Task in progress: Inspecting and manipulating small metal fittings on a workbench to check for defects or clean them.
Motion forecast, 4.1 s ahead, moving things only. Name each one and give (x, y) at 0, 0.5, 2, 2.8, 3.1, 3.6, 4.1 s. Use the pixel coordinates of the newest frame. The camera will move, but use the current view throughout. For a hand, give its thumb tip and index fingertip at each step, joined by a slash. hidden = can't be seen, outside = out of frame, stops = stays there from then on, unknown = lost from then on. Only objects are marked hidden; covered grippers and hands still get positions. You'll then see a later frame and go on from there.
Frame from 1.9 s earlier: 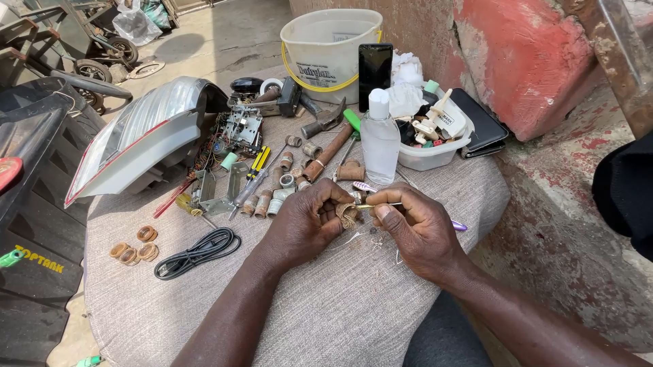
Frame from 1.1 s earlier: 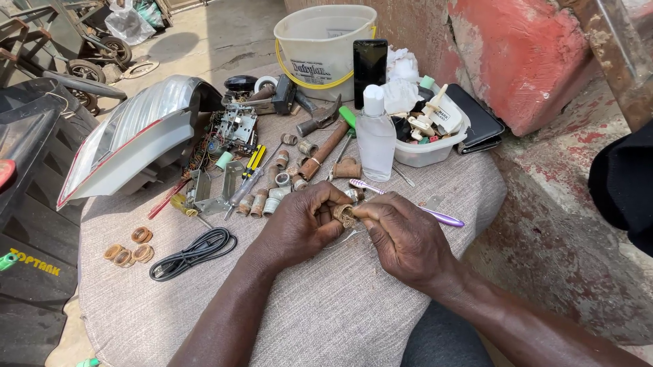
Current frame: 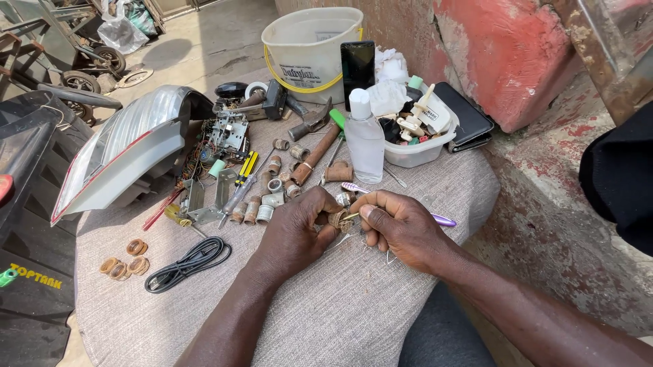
small rusty threaded pipe fitting: (340, 219) (332, 215) (329, 211) (337, 223) stops
left hand: (341, 222)/(337, 212) (335, 219)/(332, 203) (334, 220)/(344, 197) (336, 230)/(355, 215) (334, 233)/(353, 218) (335, 240)/(348, 223) (352, 235)/(354, 218)
right hand: (367, 210)/(354, 211) (354, 221)/(342, 210) (362, 218)/(348, 211) (355, 222)/(346, 219) (359, 221)/(349, 220) (356, 224)/(346, 221) (354, 218)/(346, 216)

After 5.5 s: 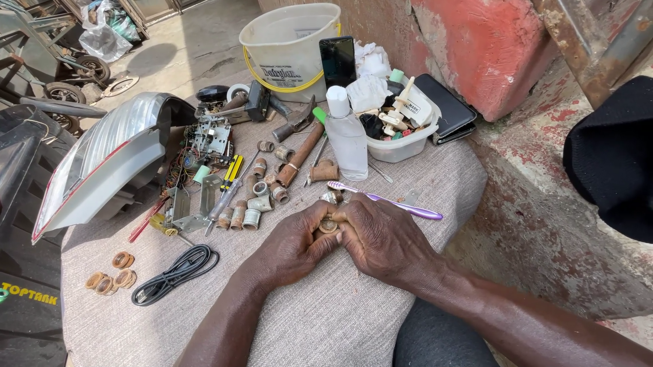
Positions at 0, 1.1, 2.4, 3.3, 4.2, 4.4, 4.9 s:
thin brass pick tool: hidden hidden hidden (351, 223) (356, 216) (359, 215) (338, 220)
left hand: (344, 234)/(342, 227) (342, 240)/(345, 237) (337, 236)/(332, 228) (338, 231)/(333, 225) (341, 225)/(336, 217) (337, 220)/(337, 215) (339, 220)/(340, 212)
right hand: (338, 224)/(338, 227) (343, 226)/(344, 234) (344, 224)/(344, 230) (347, 222)/(348, 226) (336, 223)/(345, 225) (344, 226)/(347, 225) (348, 220)/(331, 212)

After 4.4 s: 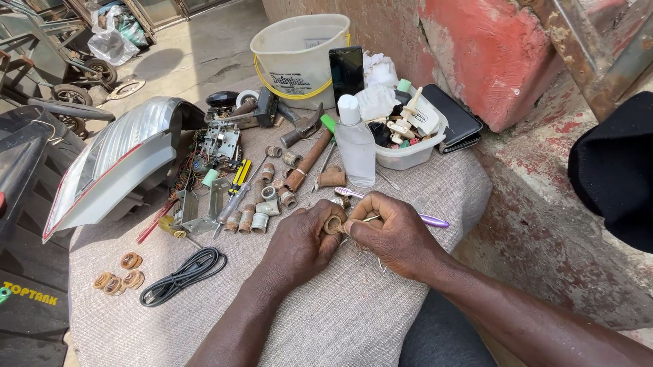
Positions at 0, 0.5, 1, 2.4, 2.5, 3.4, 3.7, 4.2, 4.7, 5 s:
small rusty threaded pipe fitting: (334, 224) (325, 225) (324, 226) (329, 229) (329, 228) (316, 222) (316, 232) (316, 241) (324, 226) (331, 234)
thin brass pick tool: (363, 220) (343, 225) hidden hidden hidden (367, 205) stops
left hand: (342, 225)/(342, 220) (344, 225)/(344, 216) (346, 229)/(346, 215) (337, 232)/(346, 224) (337, 234)/(344, 224) (323, 232)/(324, 214) (329, 241)/(330, 222) (306, 251)/(328, 231) (315, 235)/(333, 216) (329, 245)/(341, 227)
right hand: (348, 231)/(351, 230) (353, 225)/(336, 216) (347, 228)/(334, 226) (344, 230)/(341, 232) (350, 231)/(342, 229) (374, 206)/(363, 205) (374, 206)/(362, 202) stops

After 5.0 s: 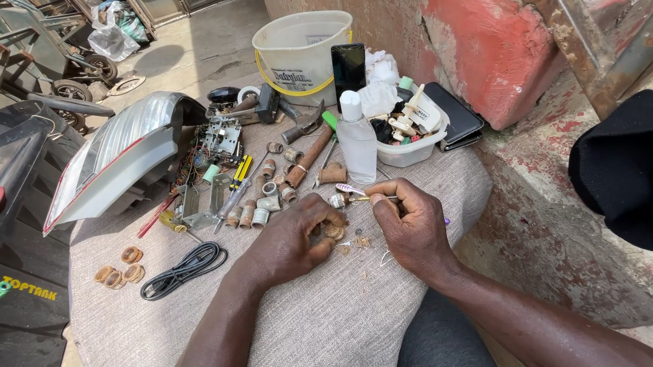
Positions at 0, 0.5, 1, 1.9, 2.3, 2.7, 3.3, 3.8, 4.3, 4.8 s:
thin brass pick tool: (372, 198) (373, 200) (355, 216) hidden hidden hidden hidden hidden hidden hidden
left hand: (332, 241)/(345, 223) (326, 239)/(325, 218) (329, 234)/(338, 213) (324, 240)/(336, 221) (330, 231)/(342, 213) (330, 231)/(344, 212) (333, 234)/(345, 221) (326, 231)/(338, 216) stops
right hand: (379, 201)/(367, 195) (379, 203)/(367, 197) (361, 217)/(350, 209) (349, 215)/(335, 215) (348, 215)/(337, 216) (350, 213)/(339, 217) (340, 216)/(338, 218) (341, 213)/(338, 217) (337, 219)/(336, 222) (339, 215)/(340, 223)

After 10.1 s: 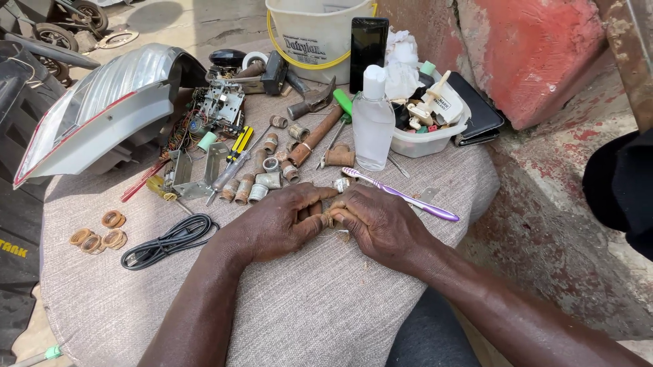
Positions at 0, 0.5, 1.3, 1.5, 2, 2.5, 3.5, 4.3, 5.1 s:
left hand: (330, 214)/(336, 200) (328, 215)/(336, 213) (327, 224)/(329, 220) (326, 226)/(329, 221) (325, 228)/(327, 222) stops
right hand: (333, 208)/(333, 214) (336, 210)/(336, 214) (337, 209)/(339, 216) (336, 210)/(335, 218) (340, 201)/(338, 213) (339, 200)/(335, 210) (343, 193)/(337, 210) (335, 208)/(330, 216) (340, 202)/(338, 211)

